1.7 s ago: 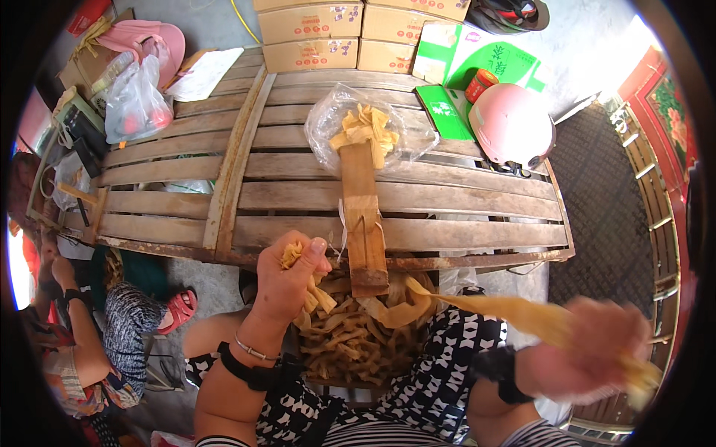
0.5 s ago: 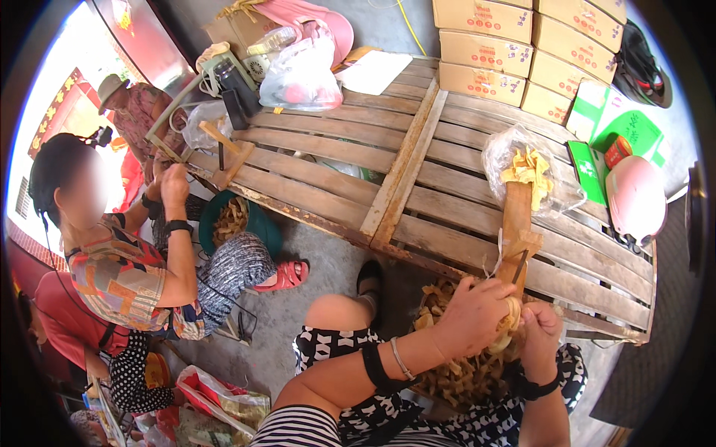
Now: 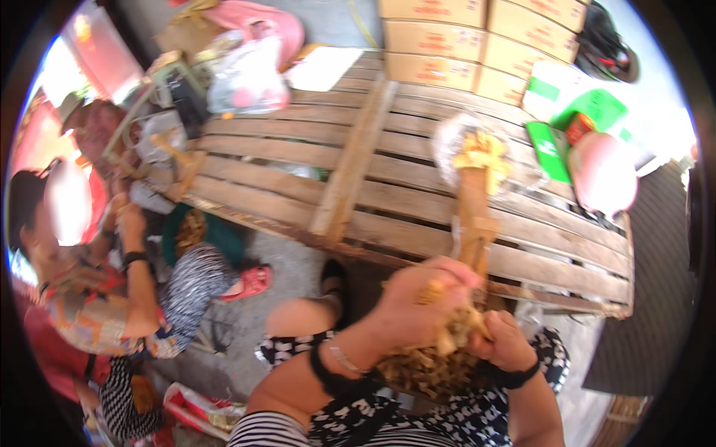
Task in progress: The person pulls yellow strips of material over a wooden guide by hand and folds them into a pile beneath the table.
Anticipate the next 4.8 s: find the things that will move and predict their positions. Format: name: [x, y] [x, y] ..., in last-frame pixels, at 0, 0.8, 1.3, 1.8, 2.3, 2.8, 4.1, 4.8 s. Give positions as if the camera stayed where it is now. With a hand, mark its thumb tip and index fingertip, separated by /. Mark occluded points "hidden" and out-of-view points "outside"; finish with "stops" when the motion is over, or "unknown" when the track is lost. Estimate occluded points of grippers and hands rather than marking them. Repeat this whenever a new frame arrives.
long yellow strip: [463, 324] [463, 273] [446, 327] [456, 328] [451, 303] [443, 328] [454, 300] [460, 303]
bunch of knotted yellow strips: [433, 296] [429, 275] [426, 296] [430, 307] [433, 317] [436, 333] [426, 300] [417, 299]
left hand: [469, 301]/[474, 300] [449, 269]/[448, 268] [450, 311]/[449, 319] [452, 340]/[478, 319] [447, 316]/[457, 296] [448, 324]/[455, 317] [458, 310]/[456, 293] [448, 296]/[444, 292]
right hand: [487, 313]/[473, 340] [481, 279]/[488, 283] [450, 327]/[463, 324] [461, 323]/[457, 342] [472, 311]/[463, 308] [459, 317]/[447, 327] [468, 313]/[461, 324] [477, 305]/[473, 318]

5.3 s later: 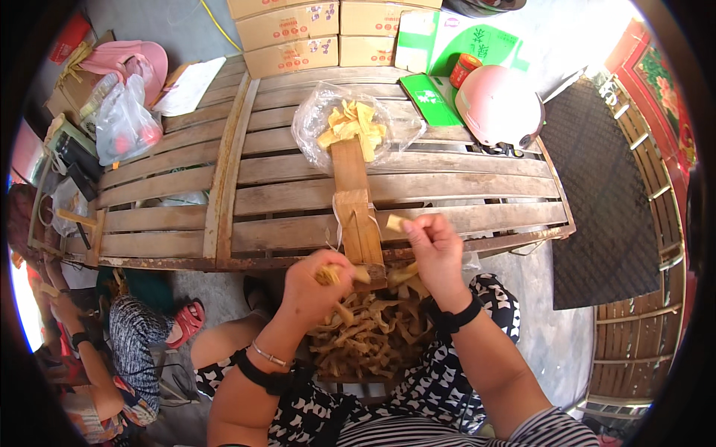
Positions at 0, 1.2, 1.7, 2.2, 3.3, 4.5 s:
long yellow strip: [397, 225] hidden [365, 308] [376, 278] [345, 295] [349, 333]
bunch of knotted yellow strips: [329, 275] hidden hidden hidden [318, 292] [327, 342]
left hand: [351, 273]/[346, 270] [367, 288]/[380, 286] [388, 335]/[403, 303] [383, 294]/[385, 273] [369, 300]/[367, 294] [380, 364]/[395, 339]
right hand: [408, 234]/[412, 237] [365, 324]/[376, 318] [370, 296]/[372, 307] [389, 275]/[384, 280] [386, 297]/[387, 317] [350, 307]/[352, 315]

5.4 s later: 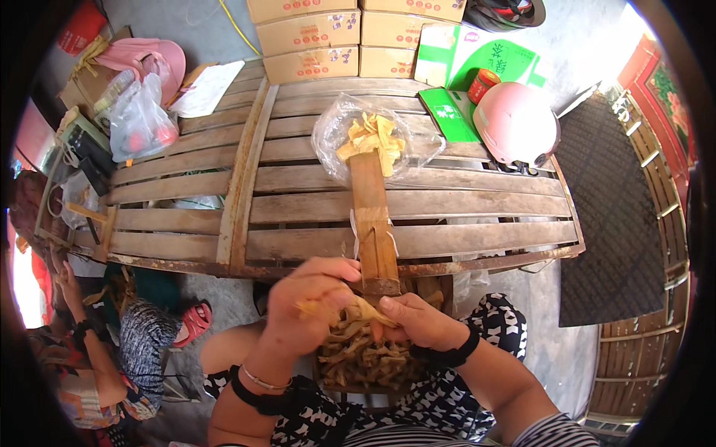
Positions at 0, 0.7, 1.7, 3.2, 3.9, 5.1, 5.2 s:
long yellow strip: [369, 312] [374, 269] [369, 304] [373, 290] [384, 259] [386, 298] [378, 301]
bunch of knotted yellow strips: [311, 308] [339, 266] hidden [326, 285] [337, 268] [372, 315] [377, 319]
left hand: [360, 302]/[360, 298] [363, 265]/[361, 265] [391, 293]/[401, 300] [356, 288]/[359, 282] [363, 252]/[356, 264] [384, 306]/[383, 289] [381, 308]/[382, 295]
right hand: [384, 304]/[380, 332] [394, 273]/[406, 272] [381, 337]/[395, 330] [400, 291]/[394, 325] [407, 264]/[414, 261] [405, 293]/[398, 292] [390, 310]/[389, 305]

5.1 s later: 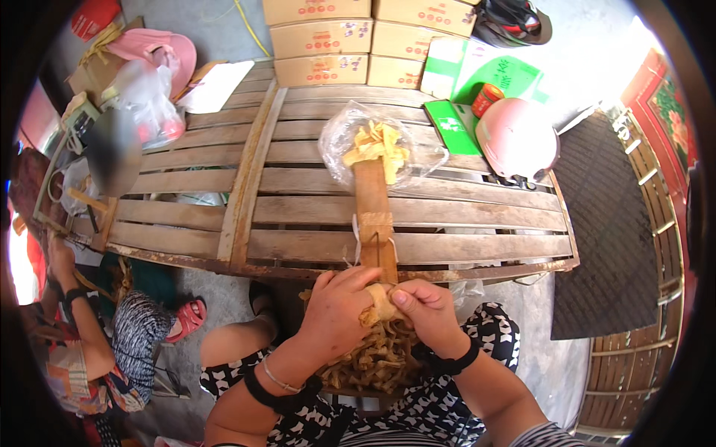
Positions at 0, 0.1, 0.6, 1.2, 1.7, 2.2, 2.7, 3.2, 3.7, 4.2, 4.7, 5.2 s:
long yellow strip: [383, 302] [374, 304] [373, 303] [384, 269] [381, 345] [381, 317] [369, 312] [369, 299] [377, 279] [394, 261] [402, 162] hidden
bunch of knotted yellow strips: [368, 318] [372, 323] [316, 293] [340, 272] [365, 371] [369, 338] [365, 325] [321, 293] [336, 284] [327, 272] [364, 282] [408, 290]
left hand: [380, 310]/[380, 293] [377, 312]/[379, 299] [345, 283]/[351, 279] [356, 270]/[355, 264] [397, 334]/[397, 340] [381, 321]/[389, 305] [365, 318]/[374, 301] [345, 279]/[351, 277] [361, 277]/[361, 273] [350, 266]/[346, 266] [390, 285]/[380, 277] [430, 294]/[416, 280]
right hand: [402, 297]/[396, 297] [387, 313]/[385, 309] [394, 302]/[389, 336] [395, 271]/[406, 270] [379, 332]/[391, 328] [376, 318]/[373, 330] [373, 320]/[379, 313] [396, 296]/[384, 332] [395, 286]/[396, 285] [399, 266]/[405, 266] [409, 172]/[410, 166] [398, 143]/[396, 132]

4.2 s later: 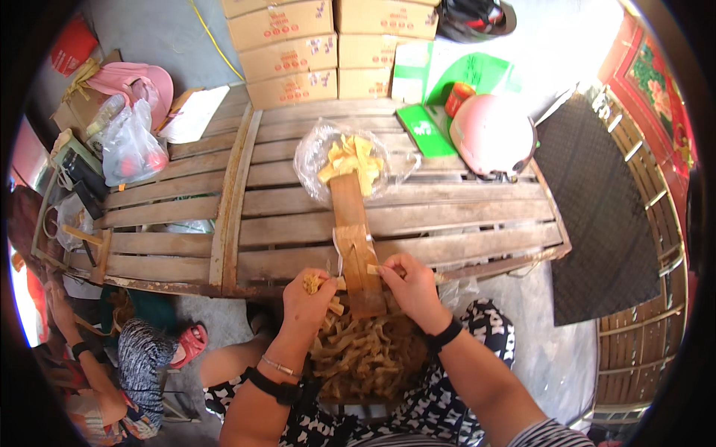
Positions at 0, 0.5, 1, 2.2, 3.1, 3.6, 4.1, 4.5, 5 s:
long yellow strip: [380, 270] [378, 174] hidden hidden hidden hidden hidden hidden hidden
bunch of knotted yellow strips: [317, 287] [352, 293] [394, 296] [358, 326] hidden hidden hidden hidden hidden
long yellow strip: hidden hidden hidden hidden [394, 319] [377, 305] [476, 352] outside [485, 416]
left hand: [338, 279]/[334, 280] [377, 293]/[368, 287] [415, 297]/[400, 285] [369, 327]/[358, 319] [362, 337]/[368, 321] [337, 333]/[335, 309] [415, 348]/[406, 319] [431, 380]/[441, 357] [351, 323]/[350, 308]
right hand: [385, 274]/[392, 273] [385, 183]/[387, 176] [373, 156]/[370, 145] [378, 382]/[378, 375] [403, 309]/[403, 307] [408, 316]/[409, 317] [548, 424]/[517, 416] unknown

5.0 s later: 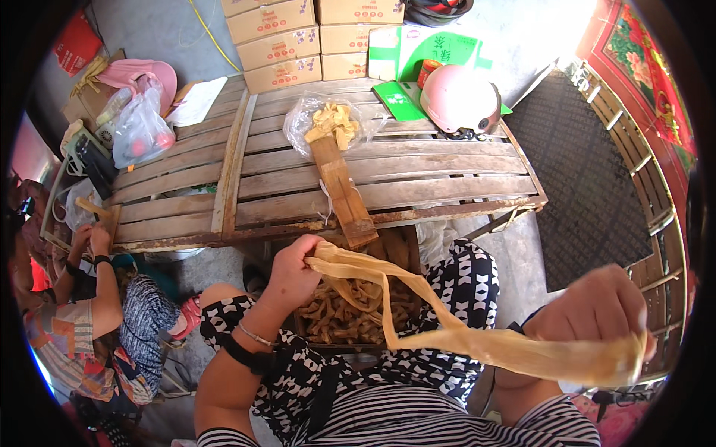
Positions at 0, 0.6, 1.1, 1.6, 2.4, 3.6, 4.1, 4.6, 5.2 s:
long yellow strip: [459, 333] [478, 319] [326, 294] [346, 304] [345, 238] [362, 276] [342, 255] [347, 265] [349, 249]
left hand: [333, 264]/[332, 250] [304, 275]/[313, 257] [309, 265]/[304, 274] [344, 297]/[340, 294] [278, 241]/[280, 230] [387, 293]/[399, 287] [348, 256]/[345, 246] [341, 259]/[343, 253] [335, 246]/[334, 241]
right hand: [578, 314]/[562, 319] [627, 270]/[607, 281] [387, 251]/[392, 238] [349, 275]/[353, 281] [410, 252]/[406, 237] [358, 252]/[364, 262] [353, 250]/[346, 253] [356, 256]/[359, 283] [367, 243]/[371, 257]

